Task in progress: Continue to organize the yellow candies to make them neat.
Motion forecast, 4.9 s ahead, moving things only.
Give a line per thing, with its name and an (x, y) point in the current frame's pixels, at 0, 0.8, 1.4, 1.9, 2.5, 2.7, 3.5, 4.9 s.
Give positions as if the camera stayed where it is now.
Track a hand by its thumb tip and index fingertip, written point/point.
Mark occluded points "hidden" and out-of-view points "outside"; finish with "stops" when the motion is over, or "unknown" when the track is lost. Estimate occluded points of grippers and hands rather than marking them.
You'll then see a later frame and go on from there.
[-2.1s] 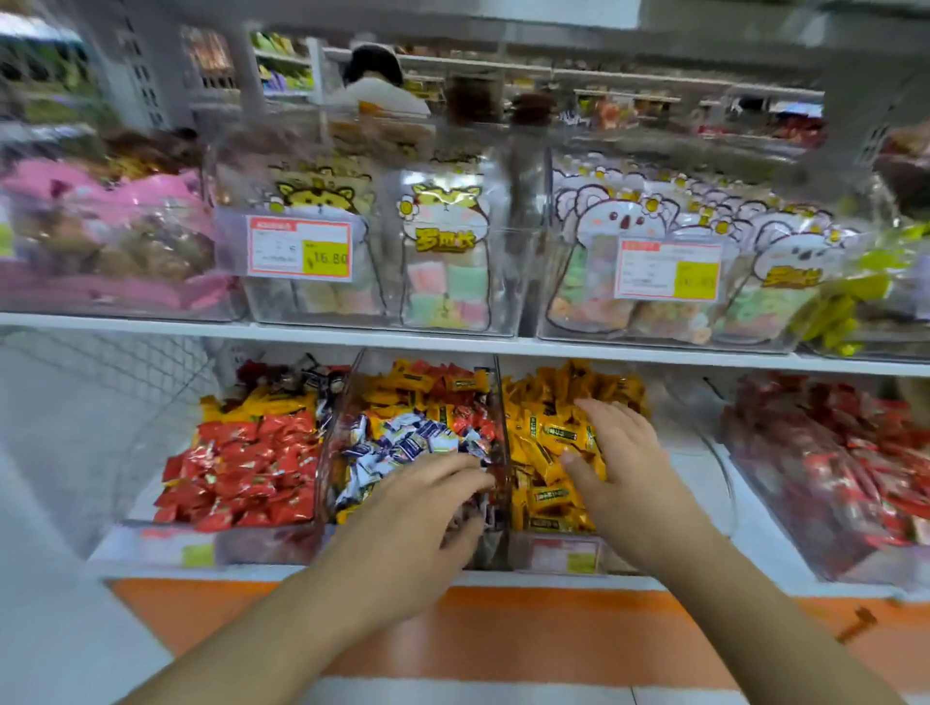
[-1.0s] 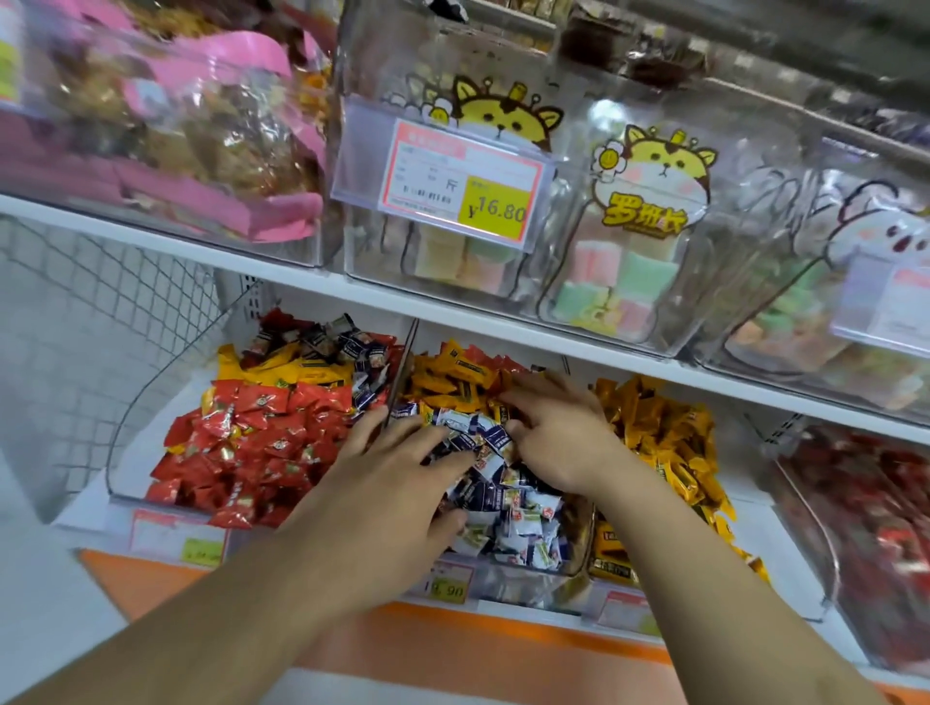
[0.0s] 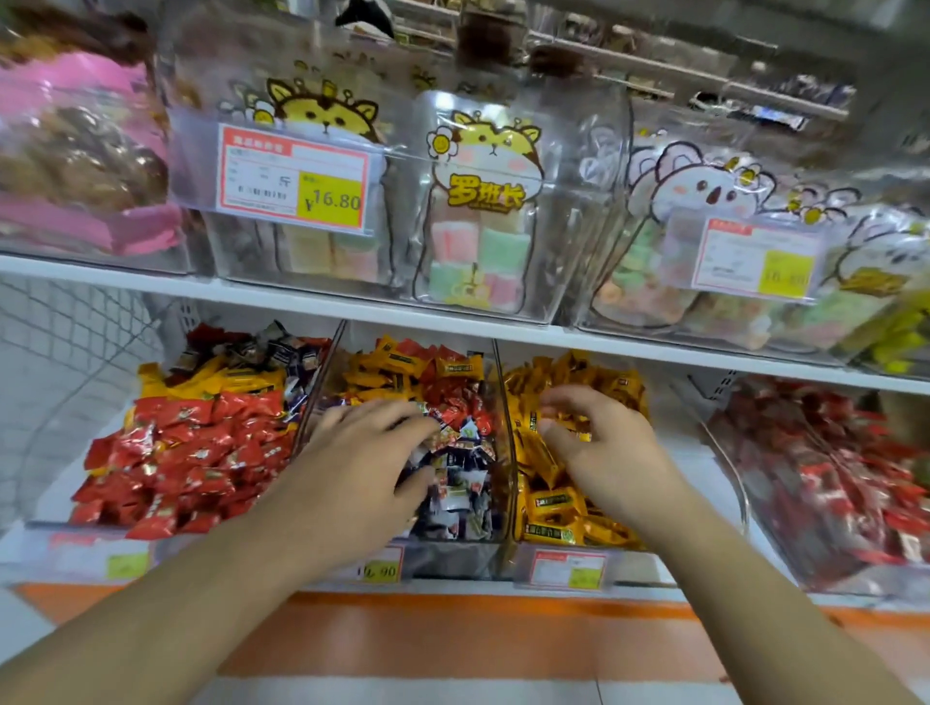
yellow wrapped candy: (564, 422) (542, 437) hidden hidden hidden hidden hidden hidden
yellow wrapped candy: (458, 369) (467, 367) (485, 435) (573, 420) (536, 424) (526, 439) hidden hidden
yellow wrapped candy: hidden hidden hidden (409, 385) (406, 382) (430, 388) (592, 423) hidden
yellow wrapped candy: hidden hidden hidden hidden hidden hidden (398, 376) (593, 425)
left hand: (441, 459)/(451, 410) (460, 371)/(464, 357) (474, 445)/(485, 416) (423, 397)/(409, 364) (427, 401)/(410, 358) (454, 393)/(422, 374) (406, 385)/(400, 368) (430, 385)/(415, 361)
right hand: (544, 418)/(539, 397) (507, 436)/(508, 399) (484, 449)/(475, 399) (551, 422)/(559, 387) (526, 430)/(521, 396) (476, 450)/(486, 379) (574, 427)/(591, 383) (574, 417)/(584, 382)

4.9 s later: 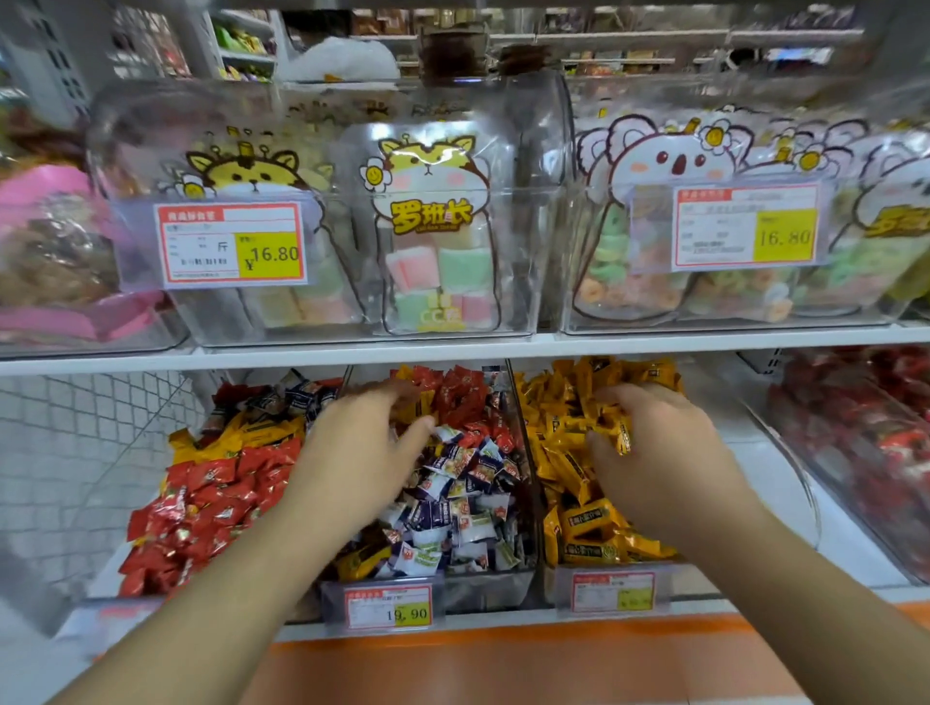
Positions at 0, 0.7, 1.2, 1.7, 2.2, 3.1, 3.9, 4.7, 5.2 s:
yellow wrapped candy: (615, 429) (597, 436) (583, 441) hidden hidden hidden hidden hidden hidden
yellow wrapped candy: (414, 404) (426, 405) (435, 390) (570, 425) hidden hidden hidden hidden hidden
yellow wrapped candy: hidden hidden hidden hidden (392, 436) (377, 434) (451, 411) (527, 442) (521, 446)
yellow wrapped candy: hidden hidden hidden hidden hidden hidden hidden (403, 434) (417, 415)
left hand: (434, 413)/(418, 390) (423, 424)/(408, 410) (421, 399)/(421, 386) (444, 444)/(448, 414) (346, 481)/(323, 400) (336, 478)/(311, 397) (342, 462)/(324, 399) (412, 439)/(425, 408) (417, 406)/(413, 399)
right hand: (591, 423)/(599, 384) (582, 434)/(573, 400) (575, 438)/(563, 398) (567, 435)/(575, 404) (440, 419)/(442, 389) (371, 451)/(381, 415) (449, 417)/(449, 397) (501, 441)/(496, 408) (483, 450)/(483, 399)

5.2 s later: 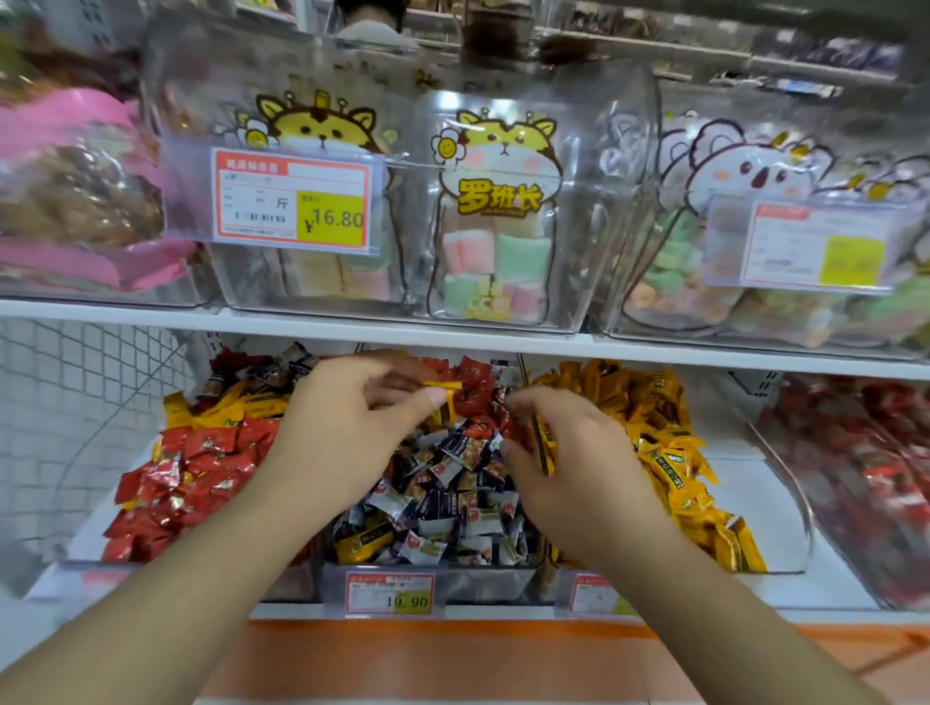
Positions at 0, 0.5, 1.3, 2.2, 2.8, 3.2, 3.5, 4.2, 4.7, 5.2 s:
yellow wrapped candy: (442, 401) (604, 436) hidden hidden hidden hidden hidden hidden hidden hidden
yellow wrapped candy: hidden hidden (390, 378) (614, 442) hidden hidden hidden hidden hidden hidden
yellow wrapped candy: hidden hidden hidden (355, 393) (359, 383) (370, 392) (374, 392) (593, 428) hidden hidden
bunch of blue and white candies: (448, 501) (448, 501) (448, 501) (448, 501) (448, 501) (448, 501) (448, 501) (448, 501) (401, 496) (420, 495)
left hand: (442, 392)/(438, 384) (417, 405)/(417, 373) (373, 424)/(351, 358) (381, 487)/(344, 394) (352, 477)/(340, 386) (351, 479)/(339, 388) (357, 480)/(341, 387) (367, 472)/(344, 383) (359, 463)/(347, 384) (354, 464)/(343, 385)
right hand: (502, 443)/(505, 392) (582, 429)/(598, 389) (393, 386)/(381, 379) (583, 448)/(597, 413) (376, 392)/(360, 378) (381, 408)/(383, 390) (398, 403)/(389, 381) (573, 425)/(598, 388) (384, 513)/(375, 441) (377, 455)/(377, 414)

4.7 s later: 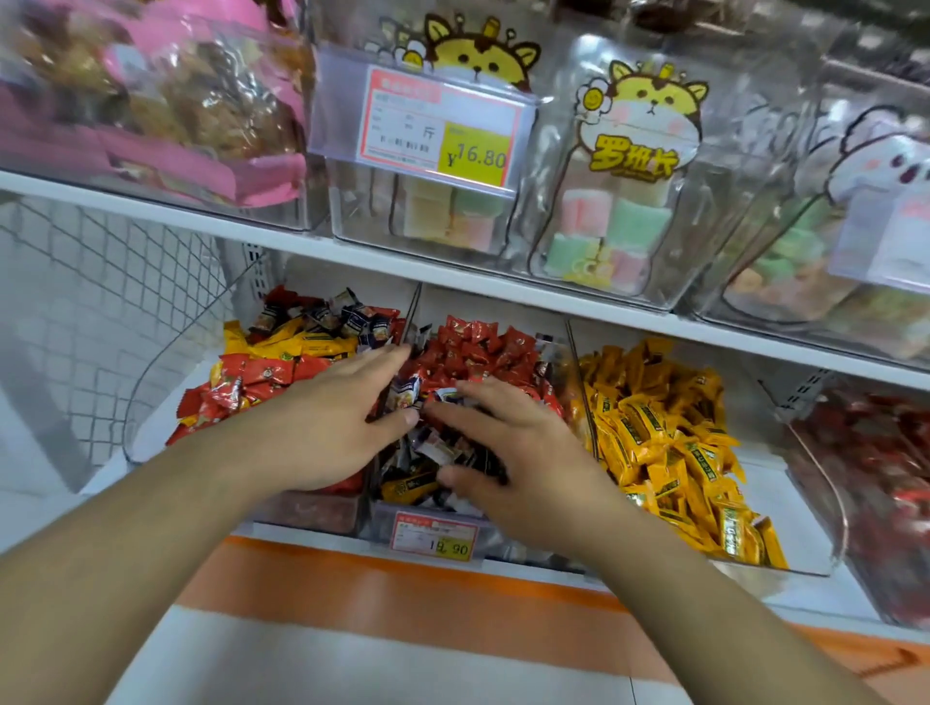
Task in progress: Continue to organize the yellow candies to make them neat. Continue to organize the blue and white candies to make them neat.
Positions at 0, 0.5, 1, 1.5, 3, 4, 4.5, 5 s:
yellow wrapped candy: hidden hidden (422, 443) (422, 443) (649, 416) hidden hidden hidden
yellow wrapped candy: (410, 487) (410, 487) (410, 487) (410, 487) (410, 487) (482, 419) (689, 413) hidden
bunch of blue and white candies: (443, 451) (447, 454) (449, 445) (453, 416) (478, 431) stops
left hand: (419, 411)/(410, 335) (414, 411)/(405, 335) (413, 413)/(402, 335) (411, 412)/(401, 337) (422, 443)/(406, 344) (395, 441)/(396, 342) (406, 443)/(402, 341) (390, 451)/(397, 345)
right hand: (442, 461)/(435, 392) (426, 408)/(426, 370) (449, 418)/(441, 364) (488, 446)/(476, 438) (615, 404)/(614, 374) (493, 436)/(509, 419) (653, 405)/(675, 380) (441, 470)/(415, 445)

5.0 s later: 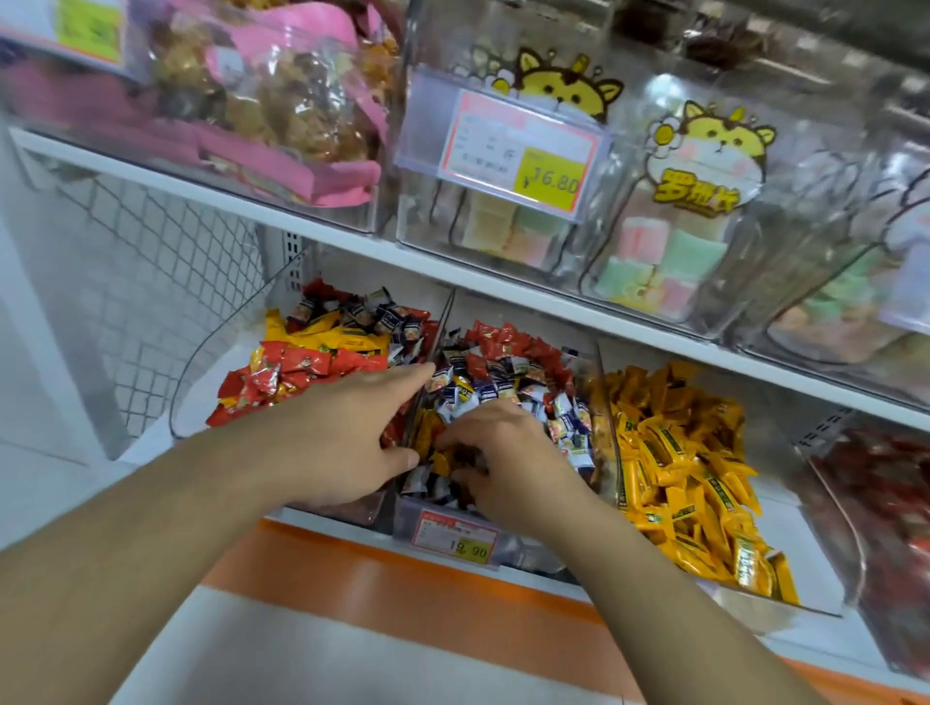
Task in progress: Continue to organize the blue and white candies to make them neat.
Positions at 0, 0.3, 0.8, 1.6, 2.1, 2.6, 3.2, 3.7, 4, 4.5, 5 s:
yellow wrapped candy: (443, 461) (438, 462) (437, 424) hidden hidden hidden hidden hidden hidden hidden hidden
yellow wrapped candy: hidden hidden (425, 433) (425, 433) (428, 439) (481, 417) (690, 431) hidden hidden hidden hidden
yellow wrapped candy: hidden hidden hidden hidden hidden (433, 415) (433, 415) (429, 415) (433, 408) (448, 410) (747, 473)
left hand: (421, 450)/(436, 348) (419, 452)/(432, 348) (418, 451)/(434, 348) (420, 449)/(439, 345) (423, 448)/(438, 343) (420, 450)/(436, 347) (431, 443)/(444, 344) (430, 447)/(443, 343) (427, 447)/(441, 348) (428, 451)/(439, 349) (448, 456)/(453, 342)
right hand: (464, 473)/(440, 446) (467, 470)/(433, 450) (454, 439)/(447, 413) (590, 428)/(591, 389) (443, 444)/(430, 411) (514, 404)/(517, 414) (678, 422)/(668, 402) (445, 424)/(428, 388) (439, 418)/(428, 382) (474, 403)/(463, 409) (721, 459)/(724, 452)

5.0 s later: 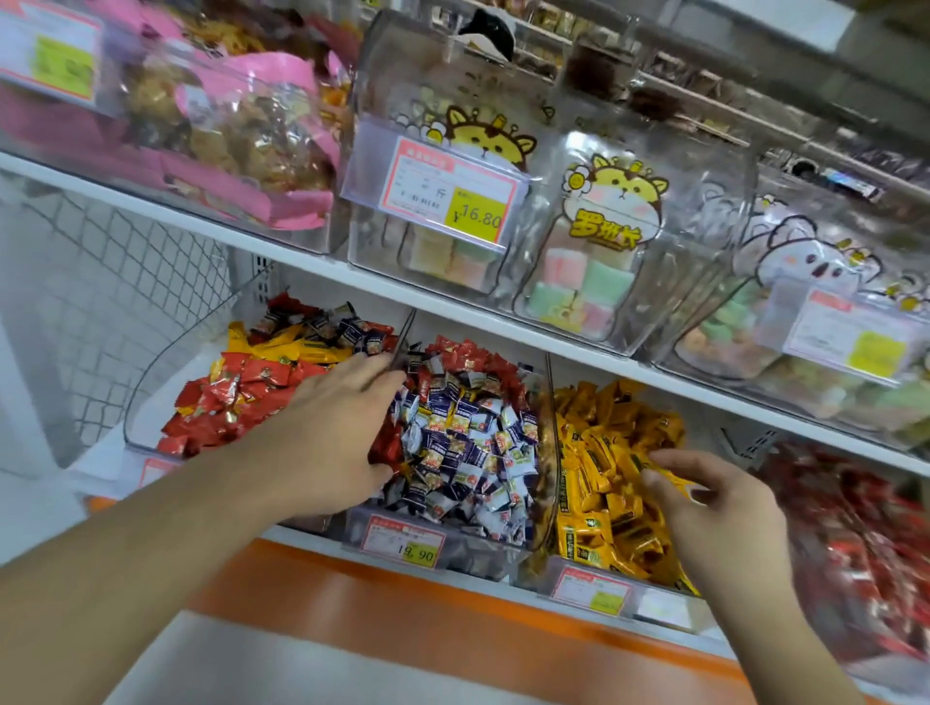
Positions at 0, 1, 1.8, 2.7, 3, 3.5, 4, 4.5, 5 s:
yellow wrapped candy: hidden (465, 429) (463, 404) hidden hidden hidden hidden hidden hidden
yellow wrapped candy: hidden hidden hidden (501, 442) (501, 442) (494, 437) (495, 445) (500, 407) (635, 427)
left hand: (400, 463)/(408, 356) (472, 429)/(479, 391) (474, 433)/(479, 363) (500, 463)/(510, 419) (464, 463)/(473, 452) (479, 422)/(483, 417) (472, 438)/(488, 431) (471, 394)/(482, 382) (491, 416)/(499, 400)
right hand: (649, 467)/(651, 460) (531, 458)/(529, 421) (532, 452)/(530, 418) (533, 462)/(533, 407) (509, 471)/(503, 411) (503, 474)/(497, 469) (502, 474)/(498, 468) (512, 455)/(521, 404) (623, 433)/(635, 421)

